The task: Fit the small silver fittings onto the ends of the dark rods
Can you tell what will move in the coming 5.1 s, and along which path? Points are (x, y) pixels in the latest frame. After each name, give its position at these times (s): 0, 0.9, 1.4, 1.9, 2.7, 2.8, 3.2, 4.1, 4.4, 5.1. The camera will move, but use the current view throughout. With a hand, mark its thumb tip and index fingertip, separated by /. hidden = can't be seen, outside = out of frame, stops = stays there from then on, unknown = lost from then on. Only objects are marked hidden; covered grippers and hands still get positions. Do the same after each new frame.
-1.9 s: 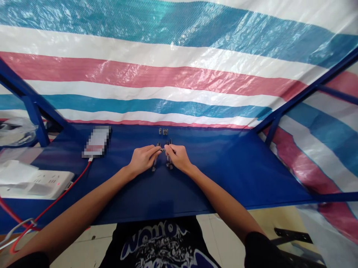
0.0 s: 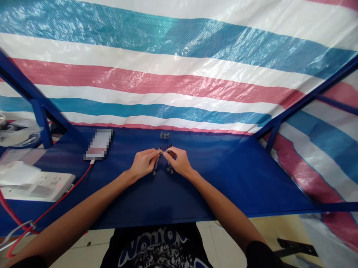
dark pen-like rod: (164, 152) (164, 154) (164, 153) (164, 154) (164, 152) (164, 152) (164, 152) (164, 154) (164, 154) (166, 162)
left hand: (158, 154)/(164, 152) (157, 155)/(162, 153) (157, 155)/(163, 153) (157, 155)/(163, 154) (159, 154)/(162, 152) (159, 154)/(162, 152) (158, 154)/(161, 152) (158, 155)/(161, 154) (159, 155)/(161, 154) (158, 152)/(152, 159)
right hand: (164, 153)/(165, 155) (165, 154)/(165, 156) (166, 154)/(165, 157) (166, 155)/(164, 157) (165, 152)/(165, 155) (166, 151)/(165, 154) (165, 153)/(165, 152) (165, 154)/(166, 157) (166, 151)/(169, 159) (173, 144)/(172, 140)

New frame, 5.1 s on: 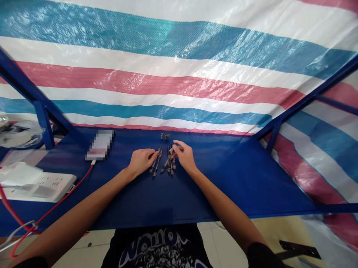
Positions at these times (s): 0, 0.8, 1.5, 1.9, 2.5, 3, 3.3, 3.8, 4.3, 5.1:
dark pen-like rod: hidden hidden hidden (175, 154) (165, 147) (161, 151) (159, 148) (159, 149) stops
small silver fitting: (168, 137) (168, 137) (168, 137) (168, 137) (168, 137) (168, 137) (168, 138) (178, 146) (174, 147) (171, 148)
left hand: (159, 152)/(153, 160) (166, 163)/(161, 164) (165, 160)/(160, 164) (163, 156)/(160, 161) (159, 152)/(159, 151) (159, 152)/(160, 151) (154, 150)/(157, 148) (155, 151)/(158, 150) (157, 152)/(160, 150) (159, 153)/(161, 151)
right hand: (174, 144)/(172, 141) (167, 156)/(167, 150) (171, 154)/(171, 147) (176, 146)/(171, 142) (176, 144)/(175, 138) (170, 145)/(169, 152) (169, 138)/(169, 134) (179, 143)/(177, 140) (177, 145)/(176, 147) (175, 146)/(174, 150)

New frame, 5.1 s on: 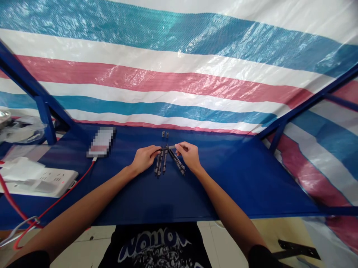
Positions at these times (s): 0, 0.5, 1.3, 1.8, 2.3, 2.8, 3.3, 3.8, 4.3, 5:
dark pen-like rod: (161, 150) (162, 149) (162, 147) (162, 148) (163, 149) (170, 154) (168, 157) (166, 151) (166, 151) (168, 155)
small silver fitting: (173, 147) (171, 148) (170, 145) (170, 145) (171, 148) (178, 154) (176, 157) hidden hidden hidden
left hand: (160, 151)/(162, 149) (159, 151)/(162, 149) (158, 149)/(160, 147) (158, 149)/(160, 148) (159, 151)/(162, 149) (165, 156)/(168, 153) (166, 159)/(169, 157) (162, 153)/(164, 150) (162, 153)/(160, 153) (164, 155)/(163, 156)
right hand: (176, 144)/(176, 148) (175, 145)/(175, 151) (174, 151)/(178, 154) (172, 153)/(177, 157) (176, 146)/(173, 147) (186, 141)/(184, 129) (178, 146)/(176, 133) (171, 149)/(168, 149) (171, 152)/(170, 152) (172, 156)/(171, 156)

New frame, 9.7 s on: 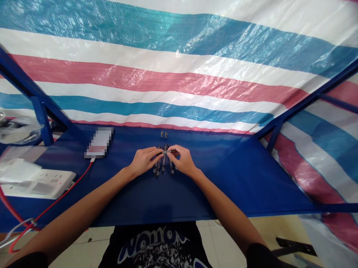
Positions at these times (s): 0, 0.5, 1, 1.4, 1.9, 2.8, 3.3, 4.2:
dark pen-like rod: (166, 152) (166, 153) (164, 151) (165, 151) (165, 153) (166, 152) (168, 148) (184, 155)
right hand: (168, 153)/(167, 152) (167, 154)/(167, 156) (166, 153)/(165, 152) (167, 153)/(166, 153) (167, 154)/(165, 156) (170, 149)/(170, 155) (172, 148)/(171, 147) (182, 141)/(178, 140)

